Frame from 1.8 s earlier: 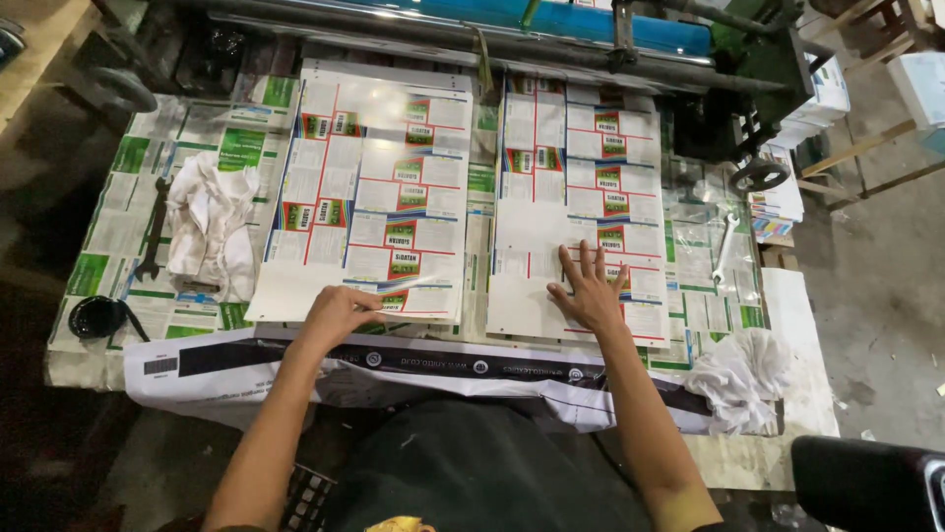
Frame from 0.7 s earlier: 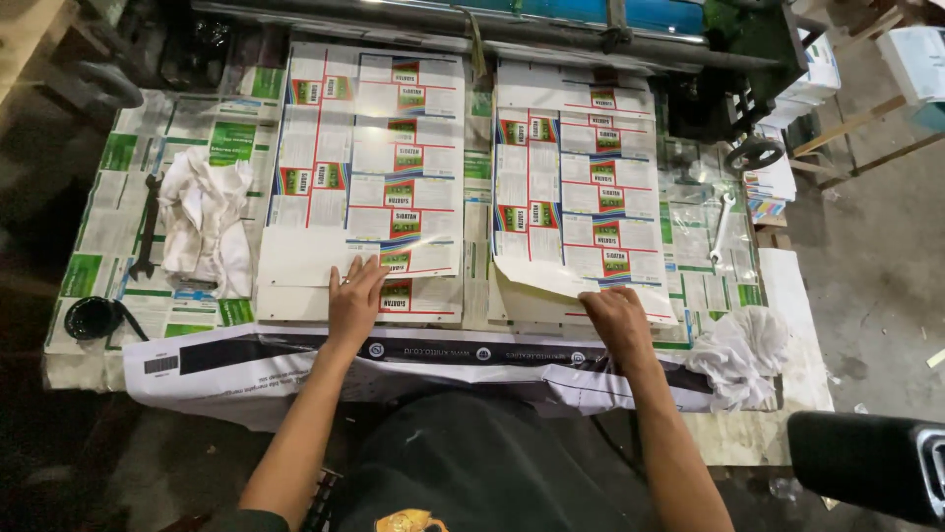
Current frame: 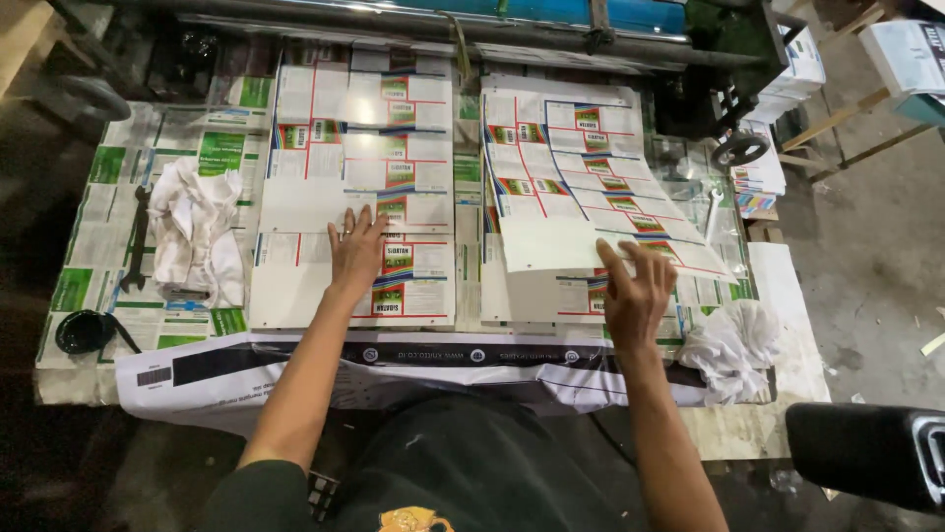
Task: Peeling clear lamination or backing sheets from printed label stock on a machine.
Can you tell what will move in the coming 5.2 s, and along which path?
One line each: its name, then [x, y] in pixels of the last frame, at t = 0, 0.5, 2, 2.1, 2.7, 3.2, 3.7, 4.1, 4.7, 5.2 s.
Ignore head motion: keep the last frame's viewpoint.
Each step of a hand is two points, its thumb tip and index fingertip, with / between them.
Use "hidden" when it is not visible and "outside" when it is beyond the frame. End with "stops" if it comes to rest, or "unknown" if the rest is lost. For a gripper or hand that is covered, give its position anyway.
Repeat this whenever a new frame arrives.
printed label sheet: [362, 126] [367, 102] hidden hidden hidden hidden hidden hidden hidden hidden
printed label sheet: [351, 281] [351, 281] [360, 168] [367, 175] [373, 152] [367, 142] [367, 86] [367, 86] hidden hidden
printed label sheet: hidden hidden hidden hidden hidden [377, 276] [377, 276] [377, 276] [351, 168] [376, 174]
printed label sheet: [583, 185] [564, 189] [565, 127] [571, 111] [571, 111] hidden hidden hidden hidden hidden
printed label sheet: hidden hidden [566, 259] [566, 259] [568, 217] [578, 180] [571, 202] [566, 177] [563, 162] [567, 137]
left hand: [382, 237]/[384, 216] [400, 322]/[386, 273] [362, 304]/[371, 276] [376, 319]/[383, 290] [371, 269]/[379, 245] [359, 238]/[381, 208] [392, 297]/[383, 255] [373, 316]/[377, 276] [362, 298]/[362, 291] [356, 285]/[356, 279]
right hand: [613, 275]/[600, 246] [534, 344]/[546, 302] [533, 296]/[549, 250] [533, 322]/[547, 269] [568, 309]/[565, 302] [590, 280]/[587, 251] [542, 336]/[550, 302] [538, 308]/[549, 267] [538, 286]/[549, 246] [540, 259]/[552, 217]

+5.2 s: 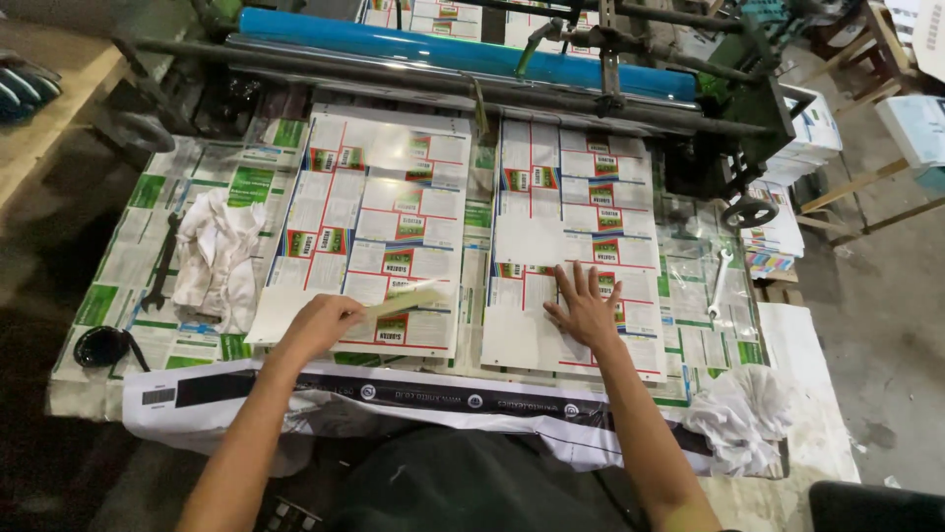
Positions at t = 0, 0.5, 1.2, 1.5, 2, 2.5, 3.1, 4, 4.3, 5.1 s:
printed label sheet: [369, 226] [381, 218] [363, 200] [358, 200] [373, 138] [373, 138] hidden hidden hidden hidden
printed label sheet: hidden hidden [351, 331] [351, 331] [351, 331] [361, 243] [364, 241] [369, 213] [368, 200] [372, 140]
printed label sheet: [573, 318] [573, 318] [569, 240] [561, 273] [566, 255] [568, 218] [572, 199] [571, 155] hidden hidden
printed label sheet: hidden hidden hidden hidden hidden hidden [569, 319] [572, 260] [573, 230] [564, 255]
left hand: [361, 321]/[363, 315] [366, 339]/[378, 314] [371, 303]/[384, 279] [381, 293]/[386, 261] [379, 367]/[388, 326] [366, 342]/[370, 332] [359, 313]/[355, 315] [369, 319]/[382, 300] [376, 291]/[389, 273] [373, 369]/[381, 333]
right hand: [545, 307]/[559, 267] [549, 377]/[541, 338] [592, 334]/[586, 317] [562, 385]/[557, 363] [527, 389]/[540, 345] [527, 341]/[543, 299] [519, 348]/[536, 297] [571, 357]/[569, 357] [605, 313]/[592, 290] [530, 384]/[545, 342]

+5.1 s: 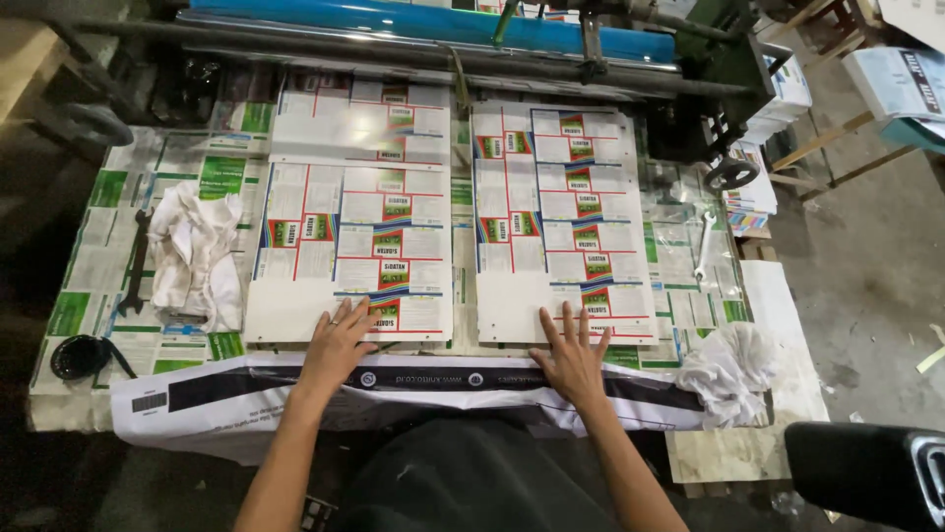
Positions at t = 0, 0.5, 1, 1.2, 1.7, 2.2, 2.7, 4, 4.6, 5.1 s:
printed label sheet: [354, 244] [354, 221] [353, 213] [350, 203] [357, 208] [356, 181] [356, 170] [367, 102] hidden hidden
printed label sheet: hidden hidden hidden hidden hidden hidden [353, 311] [357, 227] [364, 214] [359, 202]
printed label sheet: [561, 219] [564, 196] [564, 181] [564, 172] [563, 131] [563, 131] hidden hidden hidden hidden
printed label sheet: hidden hidden hidden [578, 289] [578, 289] [568, 241] [556, 226] [567, 202] [574, 177] [569, 133]
left hand: [374, 349]/[378, 313] [365, 332]/[372, 313] [366, 331]/[370, 310] [348, 296]/[350, 270] [371, 322]/[379, 298] [368, 291]/[377, 269] [372, 268]/[379, 248] [372, 336]/[376, 323] [365, 321]/[366, 317] [346, 286]/[340, 286]
right hand: [531, 350]/[543, 309] [533, 322]/[547, 284] [530, 293]/[543, 255] [530, 279]/[545, 241] [547, 354]/[537, 317] [561, 333]/[563, 330] [572, 326]/[568, 315] [528, 326]/[537, 287] [527, 288]/[542, 247] [545, 350]/[532, 309]

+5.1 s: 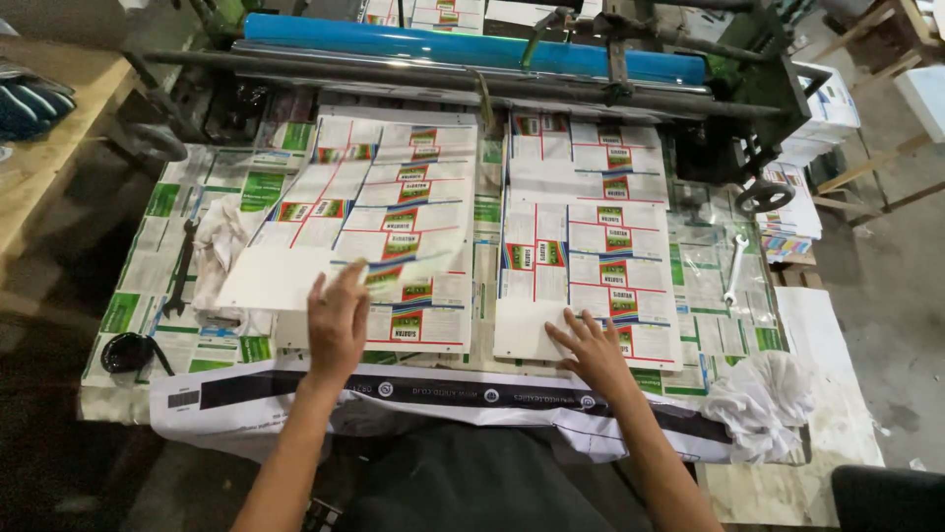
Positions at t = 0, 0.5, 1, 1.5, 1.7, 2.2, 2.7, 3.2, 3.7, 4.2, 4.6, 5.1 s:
printed label sheet: [369, 211] [375, 206] [375, 185] [376, 140] [376, 140] [376, 140] hidden hidden hidden hidden hidden hidden
printed label sheet: hidden hidden [353, 293] [353, 293] [353, 293] [366, 239] [361, 217] [367, 206] [370, 185] [377, 164] [380, 133] [380, 133]
printed label sheet: hidden hidden hidden hidden hidden hidden hidden hidden hidden [359, 272] [359, 272] [371, 233]
printed label sheet: [586, 278] [572, 247] [574, 240] [572, 247] [570, 241] [570, 214] [575, 184] [563, 141] [563, 141] hidden hidden hidden
printed label sheet: hidden hidden hidden hidden hidden hidden [566, 287] [566, 287] [560, 234] [567, 230] [560, 229] [570, 203]
left hand: [363, 293]/[357, 293] [392, 317]/[403, 295] [391, 268]/[404, 246] [409, 337]/[397, 293] [396, 358]/[397, 315] [392, 340]/[398, 319] [370, 306]/[371, 276] [398, 327]/[404, 300] [394, 295]/[401, 268] [406, 269]/[401, 240] [406, 361]/[396, 312] [394, 351]/[398, 322]
right hand: [561, 366]/[548, 323] [575, 347]/[575, 339] [607, 319]/[601, 294] [553, 388]/[565, 352] [544, 381]/[559, 341] [545, 331]/[556, 292] [542, 301]/[556, 261] [558, 365]/[555, 321] [589, 336]/[579, 320] [584, 358]/[564, 336] [544, 381]/[556, 338] [545, 332]/[559, 294]

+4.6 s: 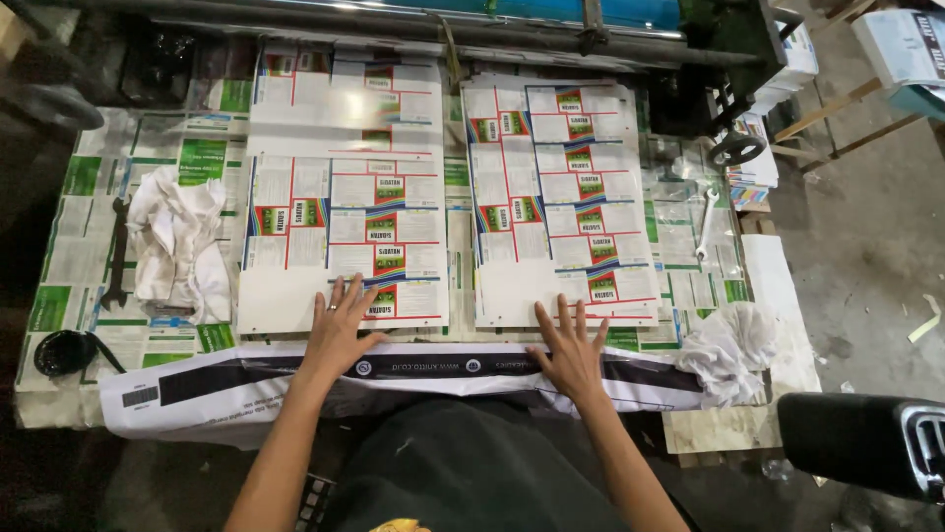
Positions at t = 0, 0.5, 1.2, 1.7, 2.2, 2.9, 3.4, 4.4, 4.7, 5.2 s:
printed label sheet: [345, 236] [349, 211] [345, 184] [353, 175] [350, 160] [353, 129] [353, 95] hidden hidden hidden
printed label sheet: hidden hidden hidden hidden hidden [334, 260] [334, 260] [354, 198] [359, 187] [350, 173]
printed label sheet: [558, 199] [562, 169] [566, 146] [560, 99] [560, 99] hidden hidden hidden hidden hidden
printed label sheet: hidden hidden [575, 257] [575, 257] [566, 212] [571, 209] [556, 192] [563, 139] [568, 104] [568, 104]
printed label sheet: hidden hidden hidden hidden hidden hidden hidden [570, 255] [570, 255] [575, 205]
left hand: [386, 337]/[372, 286] [372, 327]/[374, 297] [348, 263]/[351, 244] [376, 301]/[381, 277] [377, 274]/[383, 251] [386, 256]/[382, 219] [387, 332]/[378, 283] [359, 279]/[357, 274] [373, 305]/[374, 294] [381, 291]/[384, 266]
right hand: [528, 348]/[539, 305] [526, 299]/[540, 260] [519, 271]/[534, 226] [552, 322]/[541, 288] [570, 305]/[570, 305] [573, 300]/[569, 290] [532, 332]/[544, 291] [520, 300]/[533, 244] [549, 338]/[537, 292] [568, 296]/[559, 284]

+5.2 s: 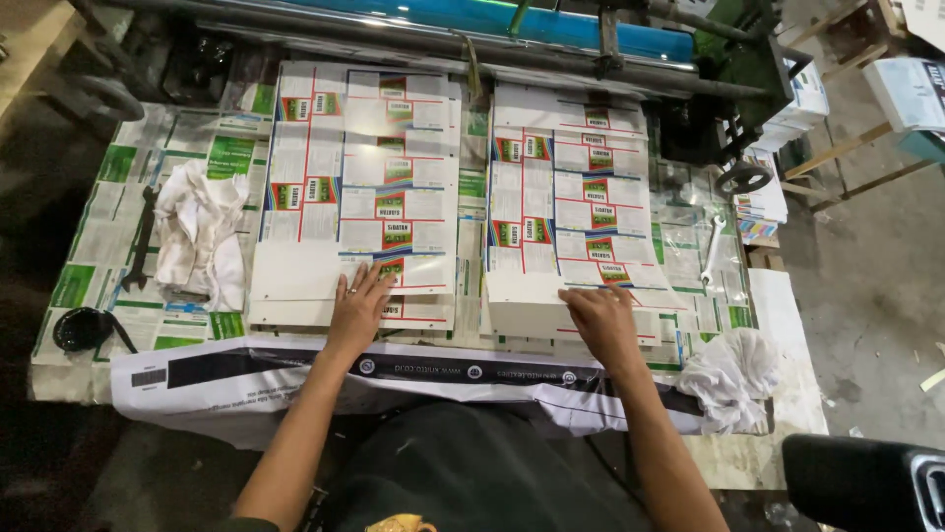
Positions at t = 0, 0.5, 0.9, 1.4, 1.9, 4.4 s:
printed label sheet: [362, 177] [357, 163] [361, 135] [369, 92] [369, 92] hidden
printed label sheet: [576, 219] [566, 197] [569, 213] [568, 199] [561, 177] hidden
left hand: [386, 297]/[390, 273] [381, 265]/[390, 245] [386, 256]/[387, 229] [397, 307]/[385, 272] [395, 350]/[391, 290] [423, 233]/[392, 210]
right hand: [569, 310]/[561, 297] [590, 290]/[584, 272] [560, 333]/[557, 306] [538, 333]/[555, 293] [535, 302]/[550, 261] outside

